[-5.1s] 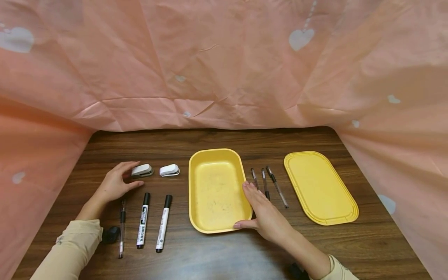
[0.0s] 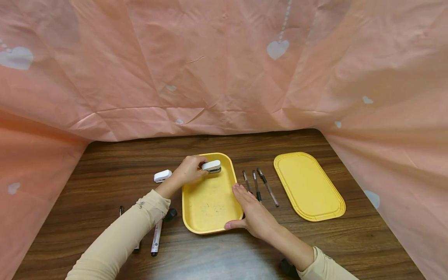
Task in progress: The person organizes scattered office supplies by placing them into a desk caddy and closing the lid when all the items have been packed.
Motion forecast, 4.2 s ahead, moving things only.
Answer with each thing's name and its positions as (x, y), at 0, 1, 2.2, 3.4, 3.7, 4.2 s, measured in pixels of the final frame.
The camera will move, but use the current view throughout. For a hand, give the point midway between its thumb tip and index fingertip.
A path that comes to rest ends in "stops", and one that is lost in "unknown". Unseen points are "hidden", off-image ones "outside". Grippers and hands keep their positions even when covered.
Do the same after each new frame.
left hand: (212, 169) (215, 169) (216, 169) (215, 157) (213, 154) (209, 146)

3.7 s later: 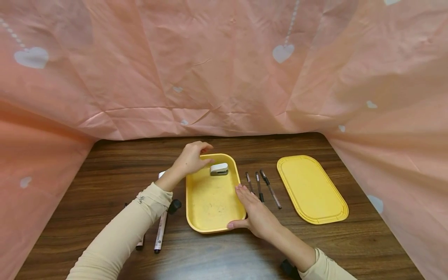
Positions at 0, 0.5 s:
left hand: (217, 155) (214, 146)

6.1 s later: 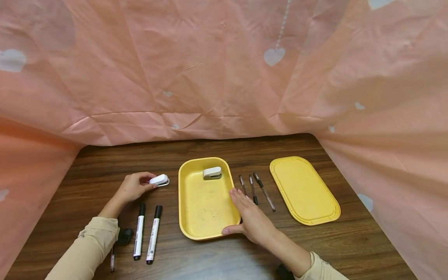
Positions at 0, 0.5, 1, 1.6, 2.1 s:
white mini stapler: (160, 180) (157, 179) (158, 171) (168, 162) hidden
left hand: (161, 182) (158, 181) (159, 173) (169, 164) unknown

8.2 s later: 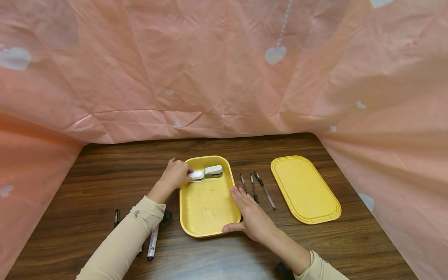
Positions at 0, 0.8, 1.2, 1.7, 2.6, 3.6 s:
left hand: (195, 180) (196, 179) (195, 179) (197, 178) (195, 179) (198, 162)

